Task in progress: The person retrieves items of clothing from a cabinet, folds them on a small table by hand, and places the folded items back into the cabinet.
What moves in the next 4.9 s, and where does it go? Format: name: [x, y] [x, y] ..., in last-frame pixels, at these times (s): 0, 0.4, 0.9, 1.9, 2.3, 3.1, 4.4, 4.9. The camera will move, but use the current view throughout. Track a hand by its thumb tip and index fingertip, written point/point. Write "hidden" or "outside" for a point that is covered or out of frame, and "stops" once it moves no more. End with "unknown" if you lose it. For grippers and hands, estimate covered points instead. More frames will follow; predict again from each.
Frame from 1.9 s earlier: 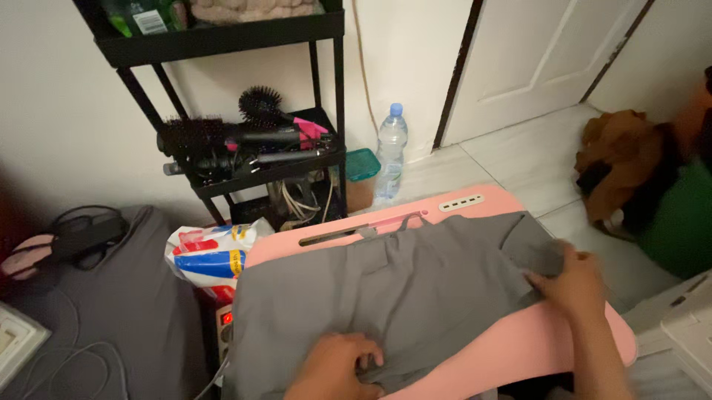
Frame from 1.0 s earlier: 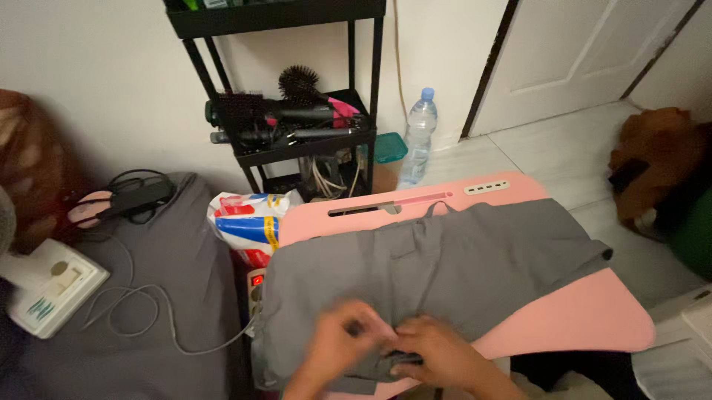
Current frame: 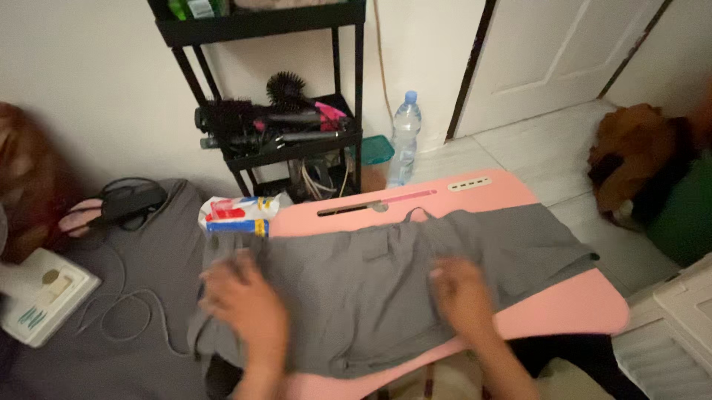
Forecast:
gray cargo pants: [384, 289] [390, 289] [388, 288] [373, 288] [360, 290] [462, 296] stops
left hand: [272, 275]/[233, 259] [453, 326]/[447, 274] [464, 332]/[461, 288] [327, 265]/[349, 260] [325, 274]/[316, 265] [417, 253]/[420, 264] [341, 346]/[321, 295] [350, 297]/[355, 272]
right hand: [439, 275]/[439, 266] [557, 251]/[573, 242] [576, 252]/[593, 273] [434, 315]/[407, 305] [446, 273]/[467, 263] [455, 247]/[462, 235] [374, 347]/[374, 295] [427, 276]/[441, 301]

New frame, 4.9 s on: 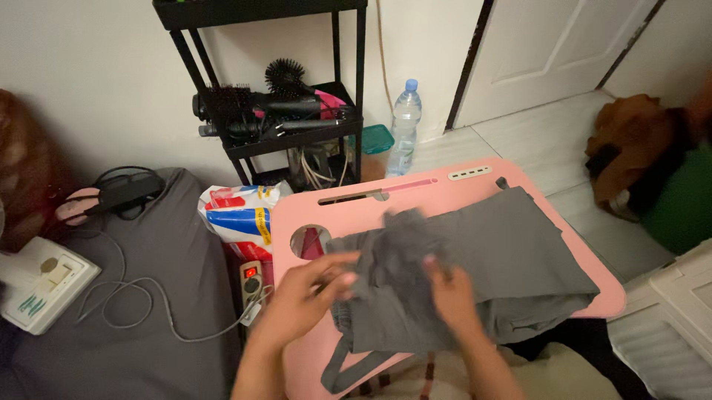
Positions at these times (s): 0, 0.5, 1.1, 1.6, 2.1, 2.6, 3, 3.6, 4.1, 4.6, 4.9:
gray cargo pants: [462, 278] [464, 278] [458, 276] [460, 274] [460, 269] [463, 271] [464, 264] [468, 270] [533, 249] [542, 246] [548, 243]
left hand: [352, 280]/[357, 256] [364, 360]/[358, 330] [360, 301]/[347, 275] [365, 345]/[387, 339] [398, 292]/[387, 271] [403, 284]/[402, 271] [372, 272]/[354, 258] [435, 229]/[443, 207] [495, 205]/[515, 172] [529, 175]/[519, 173] [561, 164]/[569, 142]
right hand: [428, 261]/[440, 286] [514, 243]/[506, 247] [474, 250]/[473, 260] [474, 262]/[467, 255] [491, 248]/[476, 251] [510, 241]/[520, 262] [390, 335]/[381, 283] [568, 249]/[580, 233] outside outside outside

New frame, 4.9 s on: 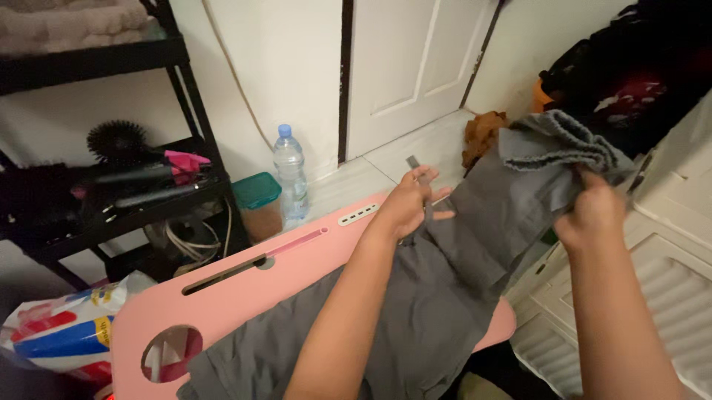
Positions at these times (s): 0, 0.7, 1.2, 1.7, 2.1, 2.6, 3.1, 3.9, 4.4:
gray cargo pants: [434, 278] [367, 337] [358, 335] [342, 345] [341, 343] [315, 373] [284, 384] [301, 369] [316, 328]
left hand: [429, 195]/[430, 172] [352, 261]/[385, 257] [261, 372]/[232, 341] [246, 373]/[215, 335] outside/[283, 356] [245, 374]/[256, 356] [203, 376]/[212, 360] [239, 353]/[233, 325] [248, 397]/[269, 370]
right hand: [579, 163]/[561, 145] [472, 269]/[459, 232] outside/[267, 378] [375, 331]/[390, 288] [423, 294]/[463, 266] [383, 308]/[393, 277] outside [321, 333]/[324, 304] [399, 316]/[382, 303]

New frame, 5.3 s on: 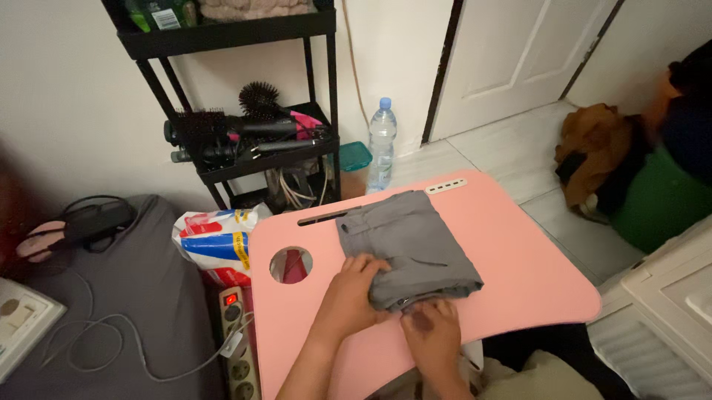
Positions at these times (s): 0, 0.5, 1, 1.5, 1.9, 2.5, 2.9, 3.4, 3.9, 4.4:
gray cargo pants: [409, 250] [416, 244] [415, 251] [416, 255] [414, 259] [416, 260] [401, 264] [388, 295] [381, 287] [465, 246]
left hand: [387, 317]/[388, 269] [388, 260]/[387, 230] [395, 277]/[387, 248] [398, 317]/[391, 283] [380, 268]/[356, 249] [371, 251]/[331, 236] [382, 205]/[368, 179] [388, 309]/[359, 273] [378, 316]/[332, 282] [466, 271]/[433, 244]
right hand: [407, 316]/[417, 307] [437, 307]/[437, 302] [433, 311]/[431, 296] [437, 304]/[441, 304] [409, 321]/[415, 291] [388, 341]/[391, 300] [426, 298]/[439, 265] [473, 304]/[483, 285] [425, 259]/[445, 258] [495, 258]/[504, 233]

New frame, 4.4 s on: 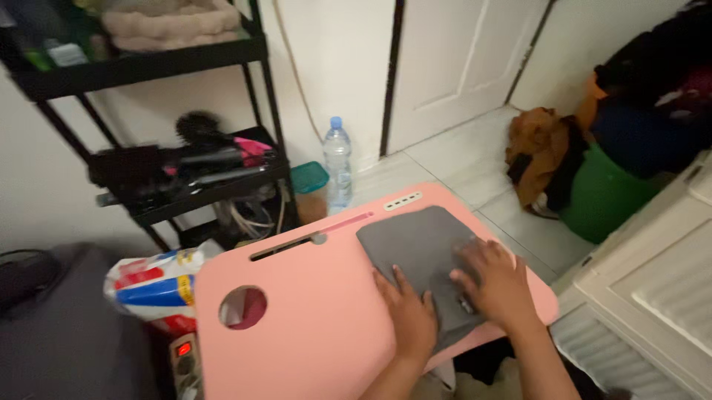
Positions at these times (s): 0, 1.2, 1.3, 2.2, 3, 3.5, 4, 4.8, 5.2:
gray cargo pants: [428, 264] [466, 280] stops
brown cargo pants: hidden outside outside outside outside outside outside [516, 398] [427, 329]
left hand: [429, 293]/[393, 269] outside/[541, 357] outside outside outside outside outside [207, 270]/[285, 222] [145, 232]/[165, 201]
right hand: [455, 277]/[462, 250] outside/[534, 381] outside outside outside outside outside outside [553, 195]/[560, 62]

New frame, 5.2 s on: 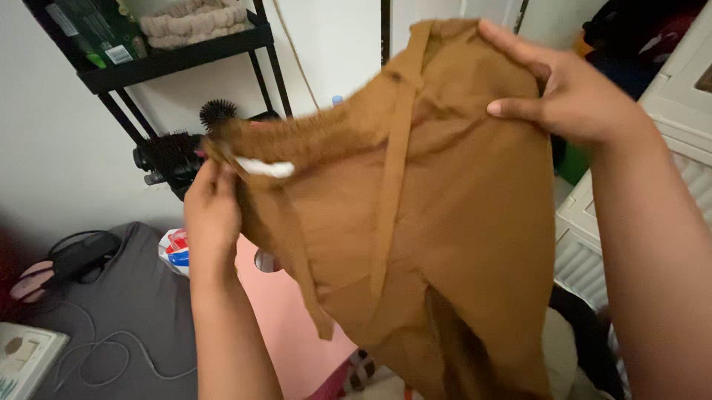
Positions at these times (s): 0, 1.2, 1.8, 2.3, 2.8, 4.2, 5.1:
brown cargo pants: [417, 211] [373, 188] [362, 228] [350, 255] [351, 239] [355, 252] [371, 247]
left hand: [227, 167]/[234, 150] [172, 175]/[159, 170] [293, 290]/[236, 258] [233, 329]/[217, 306] [366, 287]/[363, 255] [328, 238]/[321, 240] [245, 358]/[245, 345]
right hand: [484, 109]/[480, 26] [476, 88]/[495, 79] [381, 321]/[382, 282] [408, 295]/[389, 302] [499, 225]/[521, 215] [471, 273]/[459, 268] [481, 232]/[473, 221]

